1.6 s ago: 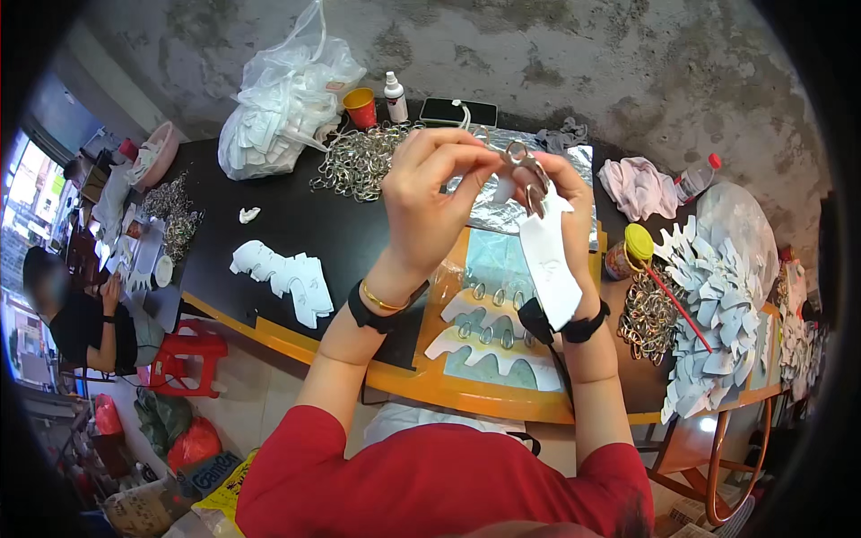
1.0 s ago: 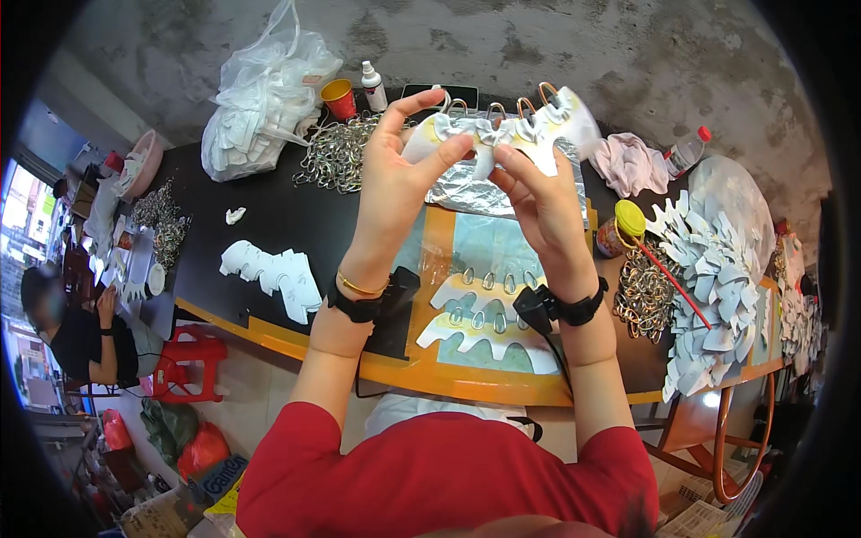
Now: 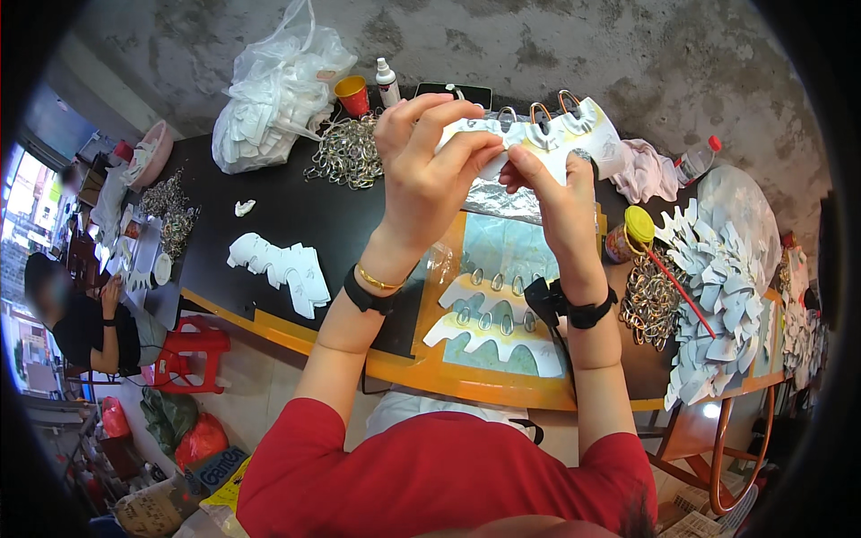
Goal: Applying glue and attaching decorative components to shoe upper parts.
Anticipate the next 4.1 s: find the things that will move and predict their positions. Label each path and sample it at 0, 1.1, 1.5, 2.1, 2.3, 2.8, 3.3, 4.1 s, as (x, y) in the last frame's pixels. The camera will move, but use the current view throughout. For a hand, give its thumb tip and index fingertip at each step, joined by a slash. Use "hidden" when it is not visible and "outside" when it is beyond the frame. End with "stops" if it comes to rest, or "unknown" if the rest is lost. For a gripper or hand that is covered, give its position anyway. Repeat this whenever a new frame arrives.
white shoe upper piece with metal rings: (534, 139) (524, 142) (526, 139) (523, 146) (521, 147) (524, 143) (508, 140) (489, 185)
left hand: (488, 149)/(488, 142) (493, 155)/(492, 153) (492, 162)/(499, 156) (499, 169)/(488, 164) (501, 169)/(492, 171) (504, 166)/(494, 165) (495, 159)/(490, 148) (491, 153)/(486, 151)
right hand: (519, 150)/(508, 157) (528, 148)/(516, 156) (523, 147)/(518, 154) (510, 164)/(511, 164) (508, 165)/(508, 160) (539, 139)/(533, 154) (510, 159)/(536, 184) (506, 155)/(494, 149)

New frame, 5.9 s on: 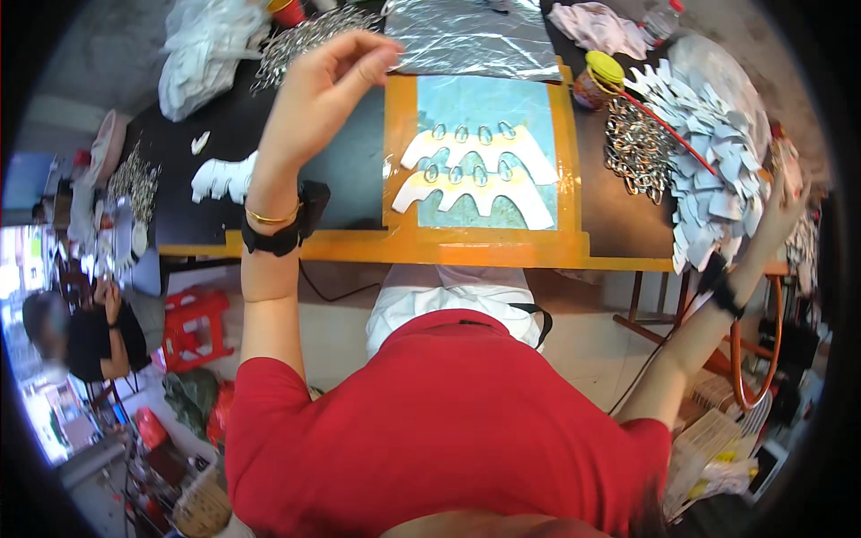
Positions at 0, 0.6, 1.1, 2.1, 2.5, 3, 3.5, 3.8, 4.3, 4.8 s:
white shoe upper piece with metal rings: (478, 147) (489, 143) (507, 202) (572, 197) (572, 232) (579, 229) (573, 224) (579, 238) (584, 234) (573, 225)
left hand: (377, 64)/(388, 58) (439, 108)/(438, 114) (510, 263)/(521, 251) (556, 269)/(562, 261) (557, 294)/(558, 292) (561, 287)/(563, 290) (552, 286)/(562, 283) (559, 296)/(566, 287) (564, 296)/(567, 290) (549, 290)/(555, 294)
right hand: (757, 169)/(771, 160) (522, 212)/(511, 202) (547, 237)/(521, 224) (590, 222)/(598, 191) (572, 294)/(584, 270) (589, 288)/(580, 287) (577, 284)/(573, 287) (577, 294)/(575, 295) (578, 290)/(578, 291) (573, 278)/(572, 281)

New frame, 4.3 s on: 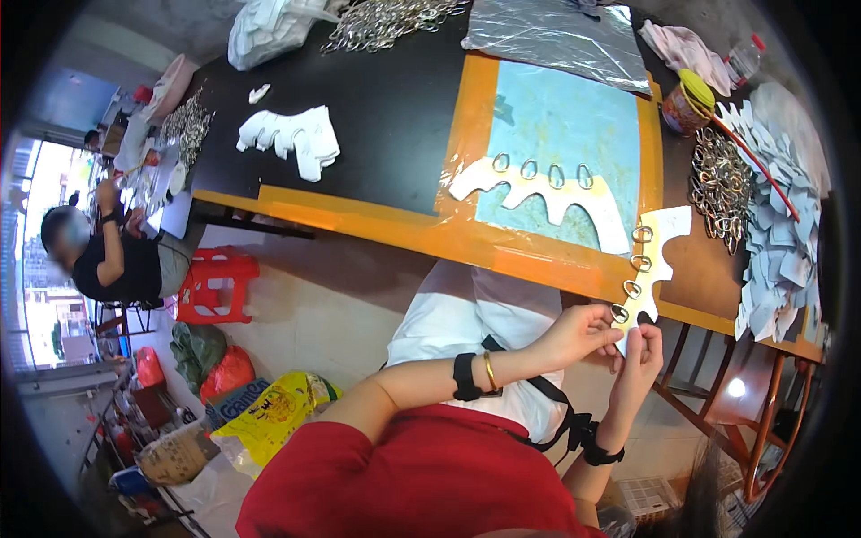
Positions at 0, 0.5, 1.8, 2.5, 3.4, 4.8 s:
white shoe upper piece with metal rings: (652, 266) (647, 254) (671, 226) stops
red-handled glue brush: (759, 164) (759, 164) (775, 147) (794, 171) (775, 140) (720, 365)
left hand: (620, 334)/(623, 329) (606, 324)/(610, 331) (697, 133)/(670, 82) (691, 129)/(671, 85) (692, 123)/(671, 84) (633, 323)/(653, 309)
right hand: (636, 331)/(635, 332) (635, 315)/(632, 318) (743, 125)/(735, 119) (768, 149)/(759, 139) (774, 179)/(767, 164) (724, 375)/(726, 365)

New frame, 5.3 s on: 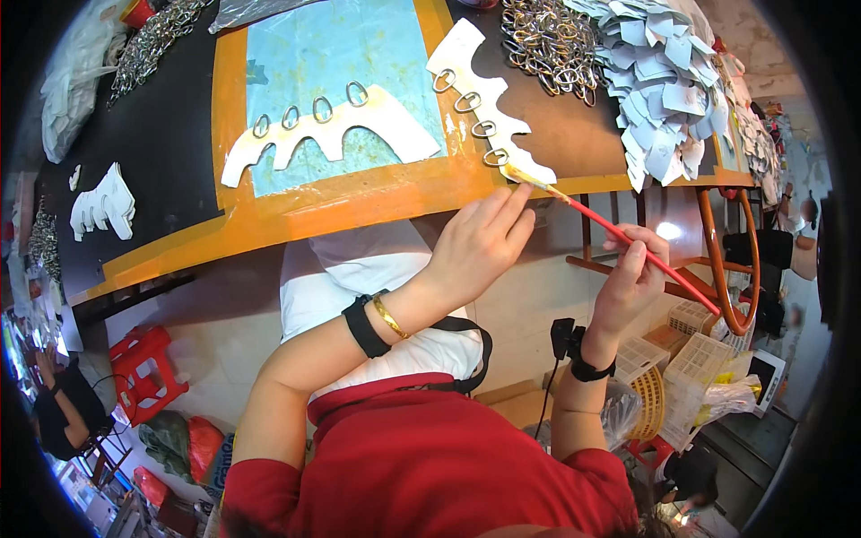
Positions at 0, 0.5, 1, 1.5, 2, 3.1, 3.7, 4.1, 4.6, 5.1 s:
red-handled glue brush: (618, 231) (602, 256) (609, 255) (584, 274) (600, 229) (608, 214) (576, 185) (598, 174) (673, 178) (588, 173)
right hand: (634, 241)/(631, 231) (612, 263)/(615, 254) (620, 270)/(624, 261) (586, 283)/(589, 280) (611, 252)/(612, 241) (615, 232)/(612, 220) (619, 198)/(605, 190) (639, 200)/(623, 188) (694, 240)/(687, 218) (621, 193)/(618, 183)

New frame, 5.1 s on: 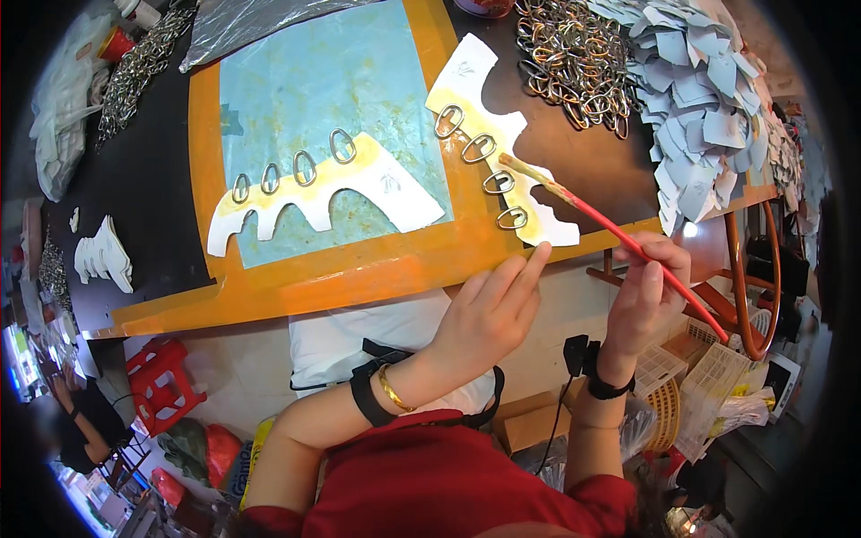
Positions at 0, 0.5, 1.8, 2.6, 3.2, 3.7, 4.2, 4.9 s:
red-handled glue brush: (618, 233) (618, 251) (631, 177) (626, 185) (651, 175) (649, 150) (644, 127) (608, 109)
left hand: (522, 296)/(524, 285) (521, 298)/(526, 284) (523, 296)/(527, 285) (527, 311)/(533, 295) (474, 160)/(477, 151) (435, 157)/(447, 141) (434, 157)/(443, 139) (448, 158)/(448, 141)
right hand: (652, 262)/(651, 247) (632, 272)/(633, 266) (673, 198)/(657, 184) (634, 196)/(627, 184) (641, 170)/(629, 161) (642, 149)/(626, 143) (665, 132)/(649, 125) (617, 105)/(605, 99)

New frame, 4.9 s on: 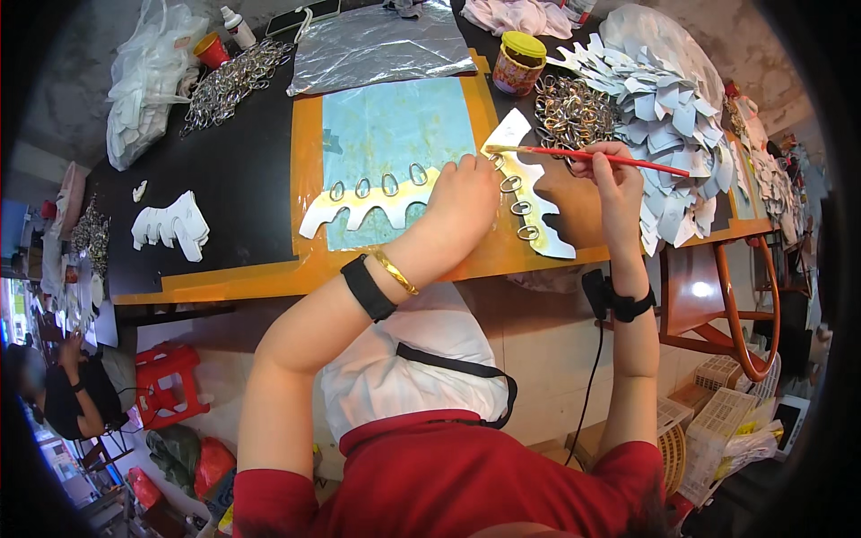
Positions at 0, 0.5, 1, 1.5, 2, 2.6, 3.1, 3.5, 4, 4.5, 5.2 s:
red-handled glue brush: (591, 156) (581, 171) (590, 149) (615, 113) (613, 87) (600, 93) (584, 100) (578, 98) (560, 105) (591, 108) (569, 101)
left hand: (481, 194)/(482, 182) (484, 197)/(482, 183) (482, 197)/(482, 182) (484, 197)/(482, 184) (489, 188)/(485, 176) (467, 291)/(477, 271) (46, 368)/(32, 277) (130, 368)/(105, 291) (176, 431)/(121, 390) unknown
right hand: (596, 153)/(588, 150) (577, 179)/(573, 172) (588, 151)/(579, 149) (640, 122)/(627, 116) (618, 82)/(610, 82) (610, 90)/(601, 83) (589, 103)/(591, 89) (586, 108)/(576, 97) (563, 113)/(558, 99) (624, 123)/(609, 112) (606, 113)/(585, 112)

